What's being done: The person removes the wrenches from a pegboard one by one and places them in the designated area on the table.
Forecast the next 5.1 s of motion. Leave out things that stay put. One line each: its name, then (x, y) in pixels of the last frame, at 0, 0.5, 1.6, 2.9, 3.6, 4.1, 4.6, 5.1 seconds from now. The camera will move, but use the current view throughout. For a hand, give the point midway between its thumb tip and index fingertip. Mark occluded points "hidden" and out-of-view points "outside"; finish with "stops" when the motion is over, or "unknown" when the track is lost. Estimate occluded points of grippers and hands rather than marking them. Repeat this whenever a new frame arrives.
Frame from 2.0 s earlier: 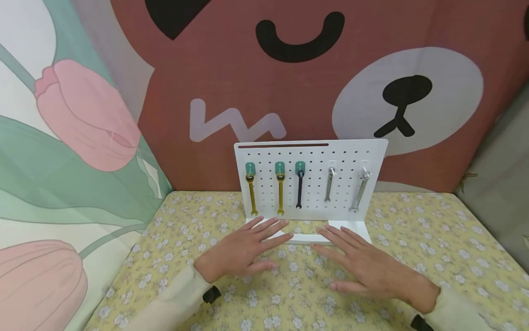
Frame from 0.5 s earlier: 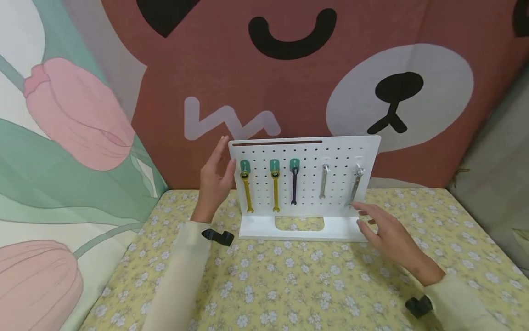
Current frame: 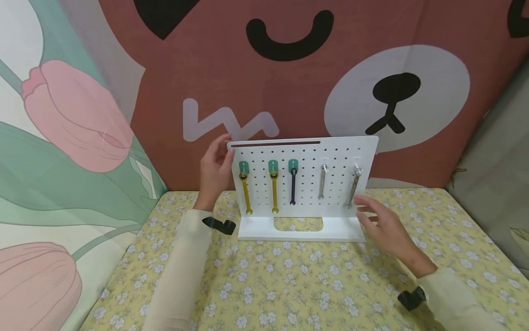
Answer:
large silver wrench: (353, 189) (353, 189) (354, 193) (362, 203) (365, 205) (368, 202) (383, 207) (379, 219)
right hand: (359, 206) (360, 197) (355, 197) (363, 199) (366, 197) (368, 193) (384, 198) (380, 211)

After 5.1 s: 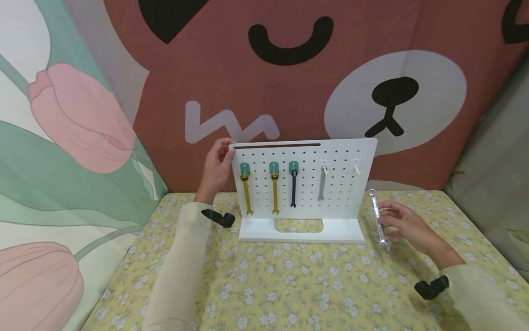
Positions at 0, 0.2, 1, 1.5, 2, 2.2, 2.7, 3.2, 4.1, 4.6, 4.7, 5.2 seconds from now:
large silver wrench: (378, 220) (375, 223) (368, 231) stops
right hand: (379, 212) (376, 214) (369, 223) (370, 225) (371, 225) (370, 224) (358, 215) (342, 205) (330, 188) (325, 184) (323, 184) (320, 183)

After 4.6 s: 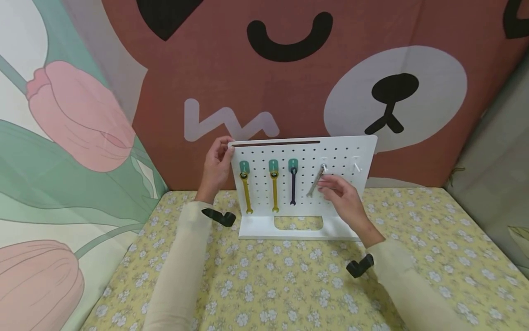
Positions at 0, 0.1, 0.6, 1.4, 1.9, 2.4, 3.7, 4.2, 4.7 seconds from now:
small silver wrench: (316, 181) (315, 181) (314, 184) (323, 192) (324, 196) (325, 197) (330, 192) (339, 197) (352, 209)
right hand: (324, 182) (323, 181) (320, 181) (328, 187) (327, 189) (328, 189) (333, 184) (341, 187) (353, 199)

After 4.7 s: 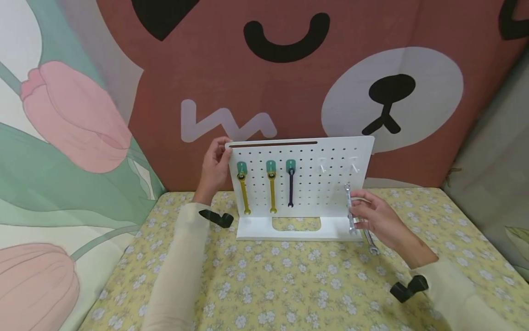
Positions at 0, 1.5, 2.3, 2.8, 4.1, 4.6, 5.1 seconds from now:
small silver wrench: (350, 210) (378, 225) (376, 230) stops
right hand: (351, 200) (379, 213) (376, 220) (375, 222) (364, 216) (338, 213) (313, 205)

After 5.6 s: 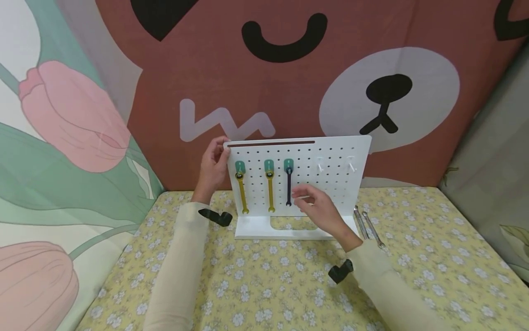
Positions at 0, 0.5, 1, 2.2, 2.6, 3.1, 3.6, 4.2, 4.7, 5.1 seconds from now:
purple wrench: (288, 187) (288, 187) (287, 188) (291, 194) (291, 197) (293, 199) (293, 199) (295, 194) (316, 205) (333, 213)
right hand: (296, 195) (294, 189) (289, 189) (292, 194) (293, 196) (293, 195) (294, 194) (296, 189) (317, 199) (335, 211)

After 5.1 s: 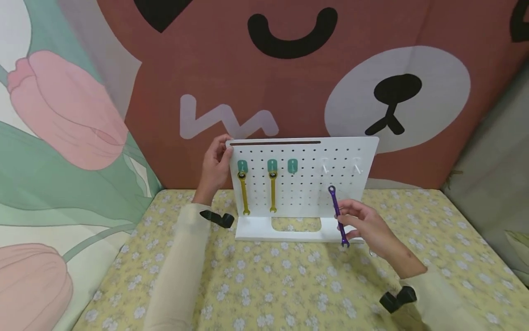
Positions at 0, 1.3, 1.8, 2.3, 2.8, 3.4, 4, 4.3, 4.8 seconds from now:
purple wrench: (338, 216) (386, 227) (387, 228) stops
right hand: (340, 213) (386, 222) (386, 223) (386, 226) (388, 227) (385, 224) (333, 211) (313, 208) (288, 199)

